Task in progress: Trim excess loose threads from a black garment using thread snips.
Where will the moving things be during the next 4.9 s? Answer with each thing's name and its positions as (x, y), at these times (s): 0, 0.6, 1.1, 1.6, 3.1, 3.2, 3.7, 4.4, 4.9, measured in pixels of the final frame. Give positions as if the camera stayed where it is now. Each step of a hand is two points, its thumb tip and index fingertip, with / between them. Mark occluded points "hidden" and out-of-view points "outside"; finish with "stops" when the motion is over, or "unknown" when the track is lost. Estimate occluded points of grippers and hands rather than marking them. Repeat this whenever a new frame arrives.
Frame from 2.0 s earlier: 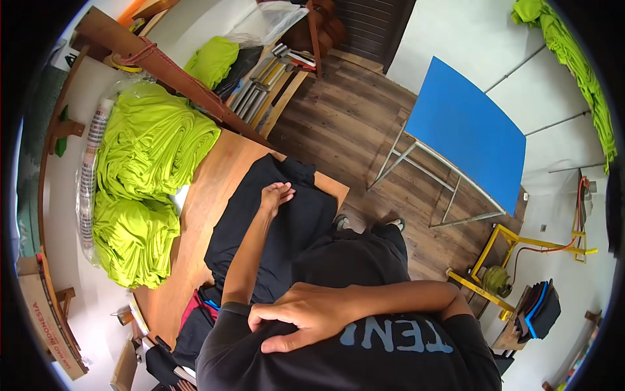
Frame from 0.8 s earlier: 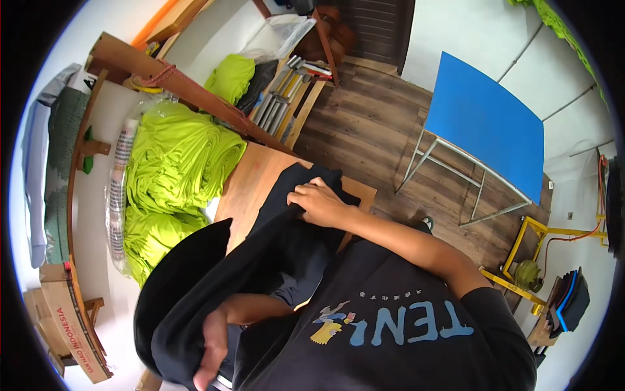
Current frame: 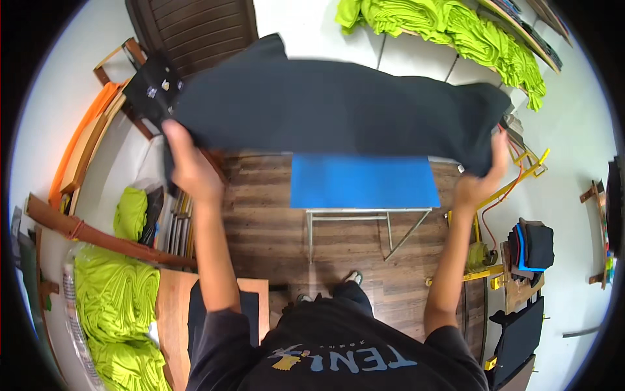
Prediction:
black garment: (332, 108) (375, 228) (362, 113) (363, 167) (329, 182) (330, 174) (324, 137) (389, 148) (394, 141)
red thread snips: hidden hidden outside outside outside outside outside (452, 105) (437, 112)
left hand: (173, 130)/(182, 108) (301, 180)/(305, 185) (312, 174)/(301, 177) (283, 151)/(288, 158) (386, 202)/(381, 201) (384, 195)/(380, 194) (367, 125)/(372, 122) (399, 113)/(406, 123) (404, 143)/(403, 133)
right hand: (473, 147)/(483, 127) (447, 216)/(441, 209) (437, 187)/(436, 170) (429, 157)/(427, 148) (414, 45)/(412, 46) (416, 3)/(417, 3) outside (441, 108)/(437, 108) (419, 109)/(419, 108)

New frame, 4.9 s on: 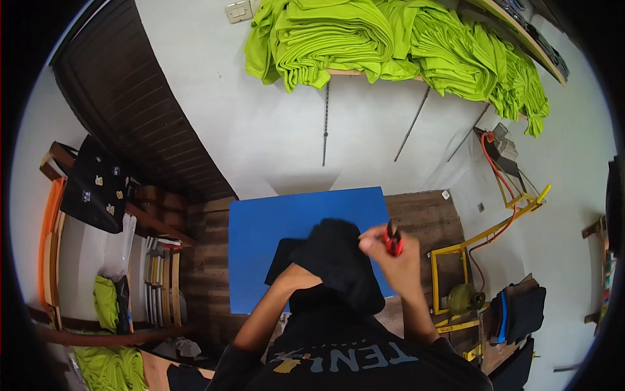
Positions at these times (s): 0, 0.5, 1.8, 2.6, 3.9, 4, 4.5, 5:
black garment: (334, 259) (320, 235) (357, 260) (280, 242) (285, 257) (286, 256) (290, 255) (307, 252)
red thread snips: (393, 239) (368, 266) (457, 202) (334, 242) (315, 273) (315, 272) (319, 276) (335, 271)
left hand: (341, 275)/(344, 255) (338, 226)/(328, 224) (295, 273)/(307, 277) (283, 235)/(278, 241) (296, 289)/(296, 268) (295, 294)/(297, 271) (300, 283)/(299, 277) (318, 301)/(323, 262)
right hand: (357, 244)/(360, 237) (344, 269)/(347, 265) (442, 190)/(438, 198) (312, 247)/(318, 247) (304, 281)/(317, 268) (304, 281)/(318, 268) (309, 281)/(321, 270) (326, 279)/(339, 266)

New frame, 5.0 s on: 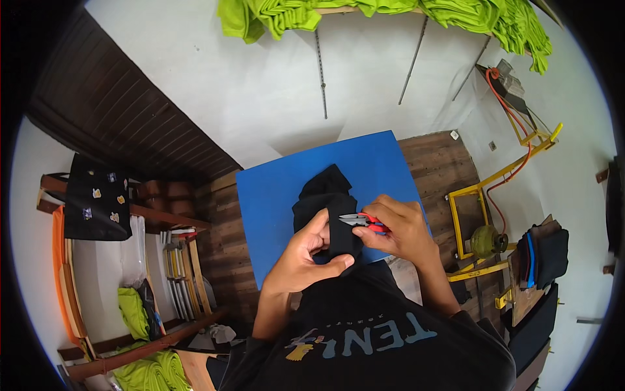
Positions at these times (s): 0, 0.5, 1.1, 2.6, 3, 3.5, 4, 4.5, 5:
black garment: (330, 203) (377, 194) (385, 197) (391, 190) (387, 193) (389, 197) (387, 198) (425, 205) (405, 196)
red thread snips: (363, 221) (409, 211) (407, 212) (418, 204) (415, 205) (416, 207) (424, 177) (458, 211) (420, 215)
left hand: (351, 258)/(350, 212) (392, 219)/(391, 211) (406, 231)/(400, 205) (417, 224)/(412, 206) (416, 246)/(406, 204) (419, 256)/(410, 209) (395, 202)/(394, 192) (427, 179)/(415, 189) (413, 231)/(408, 211)
right hand: (355, 231)/(367, 214) (399, 221)/(413, 206) (401, 221)/(411, 207) (414, 212)/(422, 200) (411, 215)/(419, 203) (411, 217)/(420, 205) (406, 188)/(413, 180) (441, 212)/(451, 203) (418, 225)/(425, 211)

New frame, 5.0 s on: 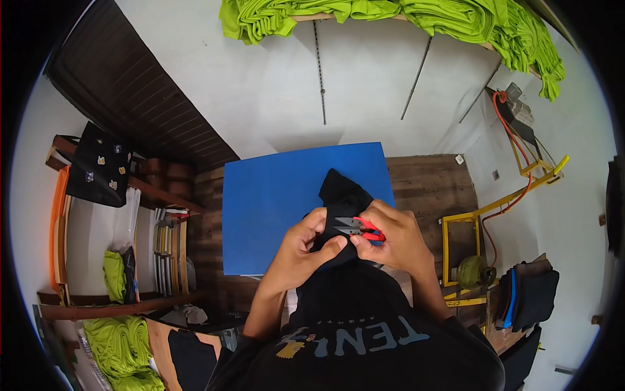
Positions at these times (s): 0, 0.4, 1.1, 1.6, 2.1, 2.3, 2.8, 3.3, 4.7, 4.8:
black garment: (342, 205) (336, 212) (338, 206) (325, 209) (303, 182) (289, 208) (275, 209) (269, 208) (270, 202) (269, 202)
red thread snips: (360, 228) (350, 231) (350, 227) (359, 186) (366, 220) (347, 213) (300, 221) (292, 226) (290, 221) (289, 221)
left hand: (345, 243)/(344, 221) (337, 270)/(340, 226) (339, 243)/(343, 226) (304, 205)/(306, 175) (267, 169)/(274, 128) (279, 192)/(289, 162) (275, 257)/(288, 209) (273, 237)/(268, 238) (270, 246)/(277, 214) (269, 244)/(275, 214)
right hand: (357, 238)/(366, 224) (347, 238)/(357, 228) (347, 234)/(358, 225) (346, 195)/(353, 185) (343, 227)/(365, 222) (333, 224)/(344, 214) (288, 228)/(302, 218) (283, 231)/(299, 223) (279, 227)/(294, 219) (279, 227)/(295, 219)

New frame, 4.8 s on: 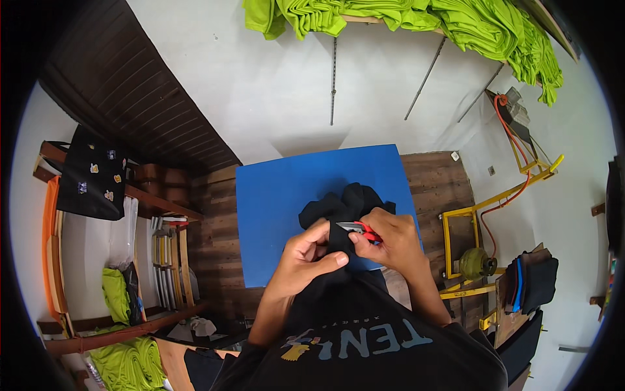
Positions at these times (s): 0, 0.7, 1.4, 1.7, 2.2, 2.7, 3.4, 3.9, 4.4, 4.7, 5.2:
black garment: (342, 212) (337, 218) (338, 219) (340, 222) (344, 227) (350, 223) (352, 226) (352, 235) (345, 232) (343, 232) (341, 229)
red thread snips: (360, 230) (359, 232) (363, 234) (367, 235) (372, 236) (369, 241) (372, 235) (374, 231) (383, 221) (387, 221) (364, 237)
left hand: (347, 255)/(348, 224) (346, 261)/(347, 230) (345, 243)/(343, 239) (354, 253)/(353, 237) (363, 279)/(364, 238) (354, 251)/(353, 247) (364, 277)/(360, 239) (361, 279)/(359, 239) (352, 255)/(354, 239) (341, 247)/(345, 235) (349, 255)/(345, 248)
right hand: (350, 236)/(365, 227) (349, 240)/(366, 230) (354, 242)/(369, 232) (358, 241)/(373, 234) (362, 242)/(376, 235) (359, 248)/(376, 238) (362, 242)/(377, 234) (365, 237)/(379, 231) (365, 232)/(377, 221) (365, 226)/(379, 223) (357, 246)/(371, 234)

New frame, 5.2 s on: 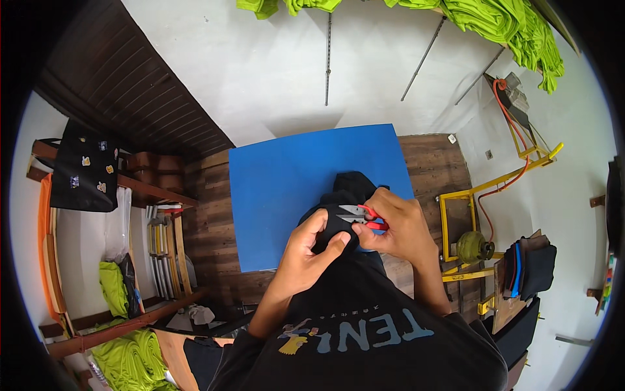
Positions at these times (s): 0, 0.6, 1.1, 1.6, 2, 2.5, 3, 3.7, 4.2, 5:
black garment: (339, 208) (340, 214) (341, 217) (342, 215) (350, 197) (342, 198) (331, 211) (341, 206) (343, 210) (340, 205)
red thread snips: (363, 216) (361, 214) (365, 211) (378, 180) (402, 165) (390, 218) (360, 208) (360, 220) stops
left hand: (348, 235)/(344, 228) (346, 241)/(335, 232) (355, 256)/(352, 220) (336, 187)/(342, 176) (366, 155)/(355, 161) (335, 167)/(315, 189) (344, 223)/(341, 211) (344, 224)/(346, 217) (355, 246)/(356, 216) (352, 242)/(355, 219)
right hand: (356, 226)/(371, 213) (356, 222)/(371, 213) (360, 218)/(374, 211) (367, 188)/(370, 182) (379, 169)/(398, 166) (371, 230)/(391, 217) (355, 218)/(364, 204) (356, 227)/(369, 217) stops

